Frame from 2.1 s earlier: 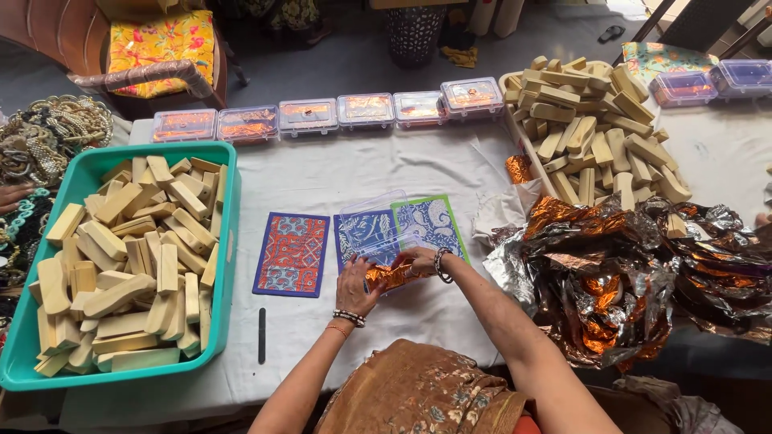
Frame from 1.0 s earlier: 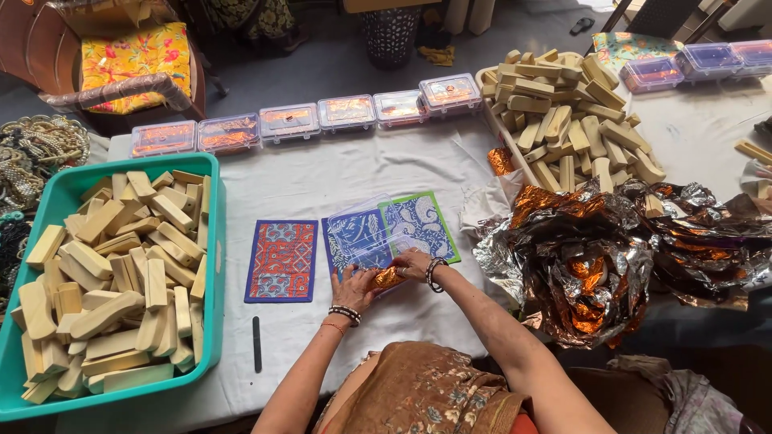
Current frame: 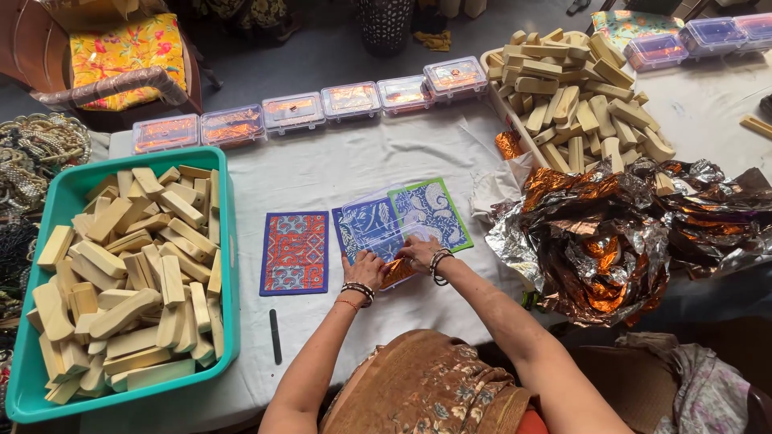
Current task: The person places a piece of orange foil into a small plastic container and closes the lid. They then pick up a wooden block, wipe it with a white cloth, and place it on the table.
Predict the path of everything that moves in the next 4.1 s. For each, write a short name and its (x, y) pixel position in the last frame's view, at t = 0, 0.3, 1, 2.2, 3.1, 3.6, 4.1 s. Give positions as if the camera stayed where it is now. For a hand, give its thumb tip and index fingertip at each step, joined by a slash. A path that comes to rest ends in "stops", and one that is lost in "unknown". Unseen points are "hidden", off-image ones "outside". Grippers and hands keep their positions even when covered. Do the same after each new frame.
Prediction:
orange foil packet: (509, 145) (509, 145) (509, 145) (517, 133) (406, 211) (387, 233) (385, 219)
left hand: (384, 269)/(381, 263) (378, 269)/(382, 256) (366, 273)/(352, 255) (375, 271)/(361, 258) (374, 250)/(362, 240) (389, 244)/(383, 231) (399, 232)/(389, 219)
right hand: (404, 264)/(395, 260) (405, 263)/(397, 256) (460, 179)/(459, 166) (517, 150)/(521, 135) (407, 201)/(406, 182) (390, 227)/(385, 211) (396, 216)/(392, 208)

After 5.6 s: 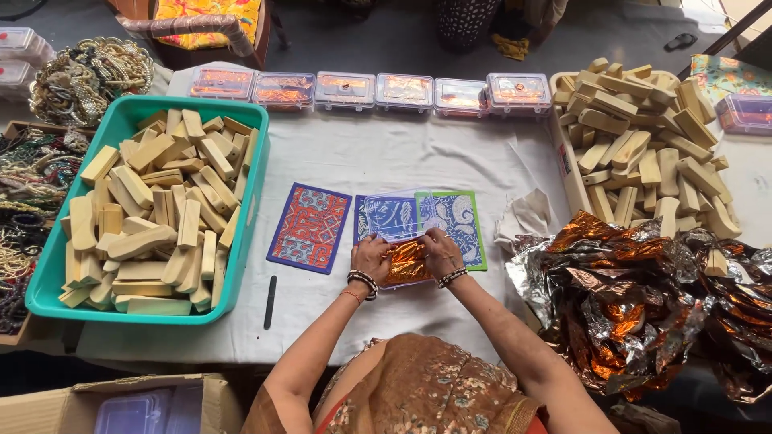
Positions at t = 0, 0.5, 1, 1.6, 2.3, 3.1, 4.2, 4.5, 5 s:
clear plastic box with hinged lid: (405, 256) (408, 256) (409, 262) (415, 246) (407, 236) (402, 241) (407, 238) stops
orange foil packet: (407, 271) (407, 271) (410, 271) (414, 254) (409, 244) hidden (407, 248) (410, 248) (415, 247)
orange foil packet: (405, 253) (407, 253) (408, 252) (417, 238) (406, 227) hidden (407, 229) (409, 229) (413, 231)
white wiping cloth: (525, 217) (525, 217) (525, 217) (525, 217) (526, 219) (392, 226) (424, 238) (423, 219) (426, 212)
left hand: (390, 255)/(392, 247) (351, 217)/(369, 221) (392, 269)/(367, 251) (394, 245)/(381, 235) (384, 242)/(373, 236) (384, 251)/(367, 242) (399, 268)/(388, 216) (427, 262)/(396, 217) (428, 267)/(388, 218)
right hand: (422, 250)/(419, 243) (445, 232)/(445, 229) (439, 257)/(445, 246) (446, 249)/(448, 245) (492, 236)/(499, 224) (409, 238)/(412, 235) (429, 255)/(425, 230) (426, 235)/(427, 211) (426, 220)/(428, 198)

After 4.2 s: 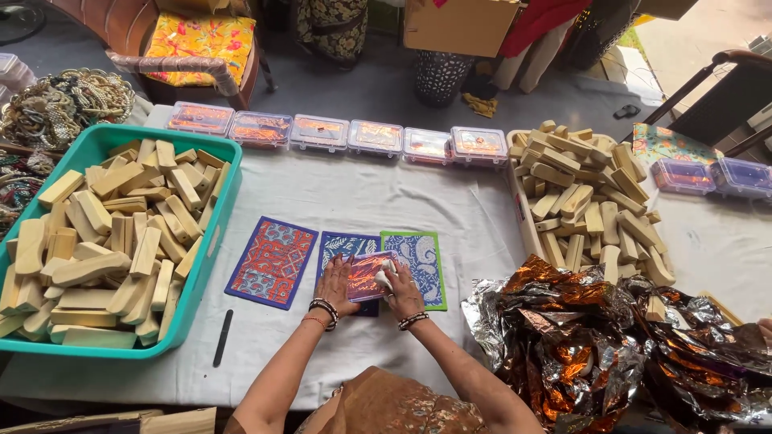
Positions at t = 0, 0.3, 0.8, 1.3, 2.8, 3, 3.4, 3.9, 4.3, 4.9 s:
clear plastic box with hinged lid: (369, 276) (376, 275) (377, 277) (380, 273) (379, 278) (375, 282) (379, 279) (390, 275) (391, 289) (394, 267)
orange foil packet: (369, 286) (374, 285) (382, 284) hidden (384, 285) (380, 289) (384, 286) (396, 283) (394, 297) (401, 278)
orange foil packet: (367, 266) (369, 267) (372, 268) hidden (374, 270) (370, 273) (375, 271) (388, 266) (392, 280) (392, 258)
white wiping cloth: (385, 276) (385, 257) (391, 250) (372, 267) (394, 249) (387, 247) (396, 259) (422, 256) (432, 270) (442, 259)
left hand: (358, 306)/(350, 253) (385, 300)/(357, 254) (386, 306)/(349, 255) (378, 307)/(338, 260) (384, 310)/(344, 265) (384, 310)/(344, 265) (385, 309)/(347, 264) (384, 284)/(350, 260) (373, 274)/(360, 271) (362, 268)/(354, 253)
right hand: (388, 294)/(385, 268) (385, 274)/(387, 250) (388, 259)/(390, 237) (368, 282)/(362, 256) (390, 265)/(388, 239) (380, 262)/(381, 237) (393, 271)/(389, 247) (415, 256)/(421, 242) (431, 269)/(423, 266) (441, 254)/(431, 247)

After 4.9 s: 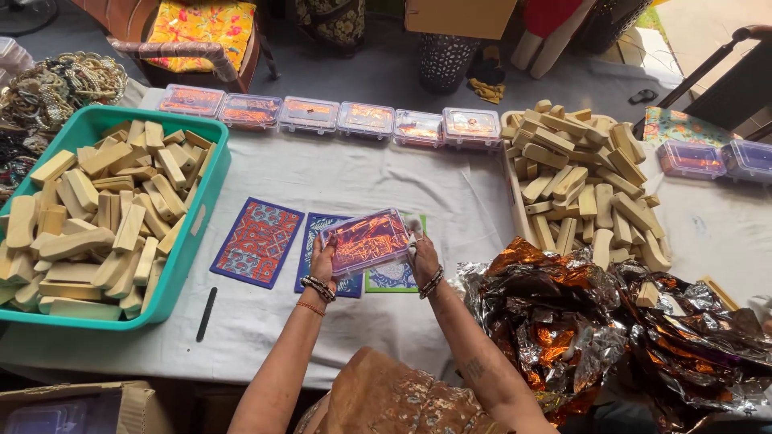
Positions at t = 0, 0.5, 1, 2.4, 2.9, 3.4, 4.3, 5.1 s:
clear plastic box with hinged lid: (368, 241) (357, 236) (366, 258) (351, 253) (338, 258) (342, 257) (352, 250) (338, 257)
orange foil packet: (364, 231) (354, 226) (355, 254) hidden hidden hidden hidden hidden
white wiping cloth: (415, 234) (407, 241) (405, 233) (322, 253) (352, 236) (364, 228) (329, 252) (363, 239)
left hand: (334, 241)/(329, 227) (319, 230)/(316, 222) (358, 251)/(360, 244) (322, 243)/(327, 240) (320, 240)/(330, 241) stops
right hand: (415, 230)/(407, 223) (408, 236)/(395, 227) (405, 230)/(392, 221) (319, 263)/(318, 235) (332, 246)/(348, 221) (351, 236)/(363, 212) (314, 265)/(318, 236) (349, 255)/(350, 226)

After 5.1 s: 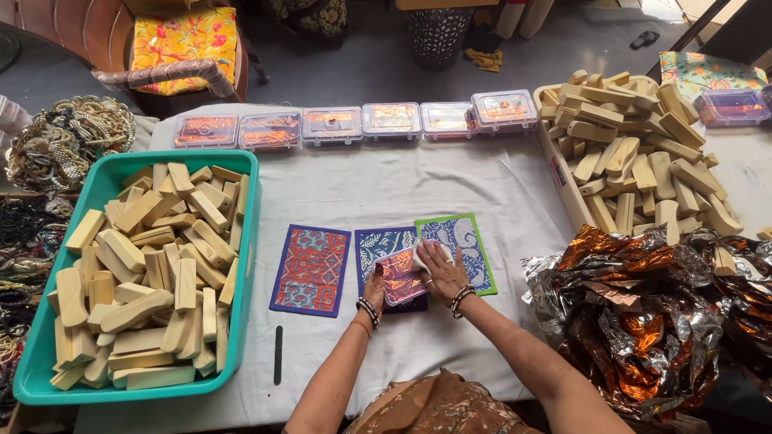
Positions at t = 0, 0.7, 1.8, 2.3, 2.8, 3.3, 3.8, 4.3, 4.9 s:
clear plastic box with hinged lid: (402, 276) (405, 273) (415, 241) (413, 245) (418, 156) (428, 117) (439, 110) stops
orange foil packet: hidden hidden (426, 242) (414, 255) (422, 162) (432, 120) hidden hidden hidden
orange foil packet: hidden hidden (403, 244) (414, 235) (418, 146) (430, 108) hidden hidden hidden
white wiping cloth: (427, 254) (430, 259) (481, 268) stops
left hand: (378, 265)/(385, 261) (382, 267)/(384, 261) (381, 257)/(391, 253) (382, 246)/(383, 246) (397, 154)/(392, 157) (410, 111)/(400, 118) (425, 110)/(410, 110) (426, 115)/(403, 104) (384, 279)/(385, 253)
right hand: (422, 276)/(417, 246) (424, 281)/(418, 252) (443, 256)/(439, 248) (467, 232)/(457, 236) (442, 266)/(443, 242) (442, 263)/(444, 239) (441, 262)/(443, 236) (441, 264)/(443, 240) (436, 268)/(437, 245)

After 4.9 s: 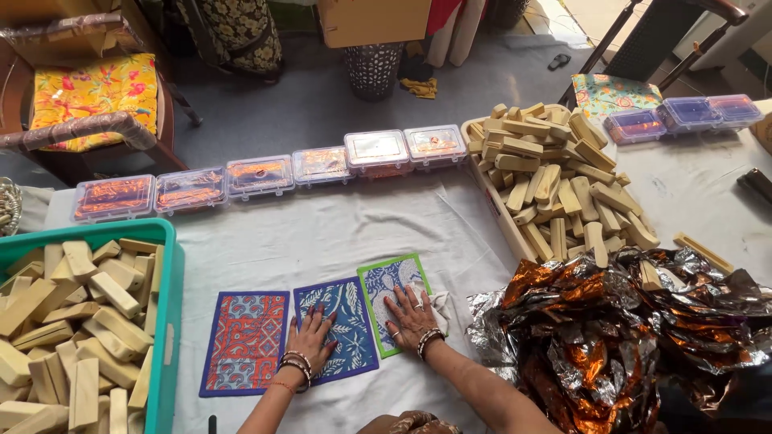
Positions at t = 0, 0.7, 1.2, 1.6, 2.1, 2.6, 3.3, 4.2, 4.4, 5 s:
white wiping cloth: (437, 309) (441, 302) (443, 268) hidden hidden hidden hidden (401, 323) (417, 330) (405, 298)
pale wooden block: hidden hidden hidden hidden hidden hidden (384, 327) (371, 322) (359, 319) (389, 344)
pale wooden block: hidden hidden hidden hidden hidden hidden (383, 313) (351, 310) stops
left hand: (335, 343)/(334, 313) (332, 366)/(324, 338) (341, 365)/(332, 337) (350, 360)/(335, 334) (350, 361)/(335, 335) (351, 359)/(336, 335) (354, 367)/(335, 339) (361, 333)/(360, 324) (362, 331)/(352, 327) (381, 338)/(391, 335)
right hand: (389, 323)/(388, 297) (435, 318)/(429, 299) (440, 268)/(449, 272) (555, 227)/(565, 224) (538, 240)/(558, 230) (547, 243)/(559, 229) (399, 332)/(392, 318) (424, 360)/(404, 336) (424, 347)/(414, 327) (394, 300)/(393, 310)

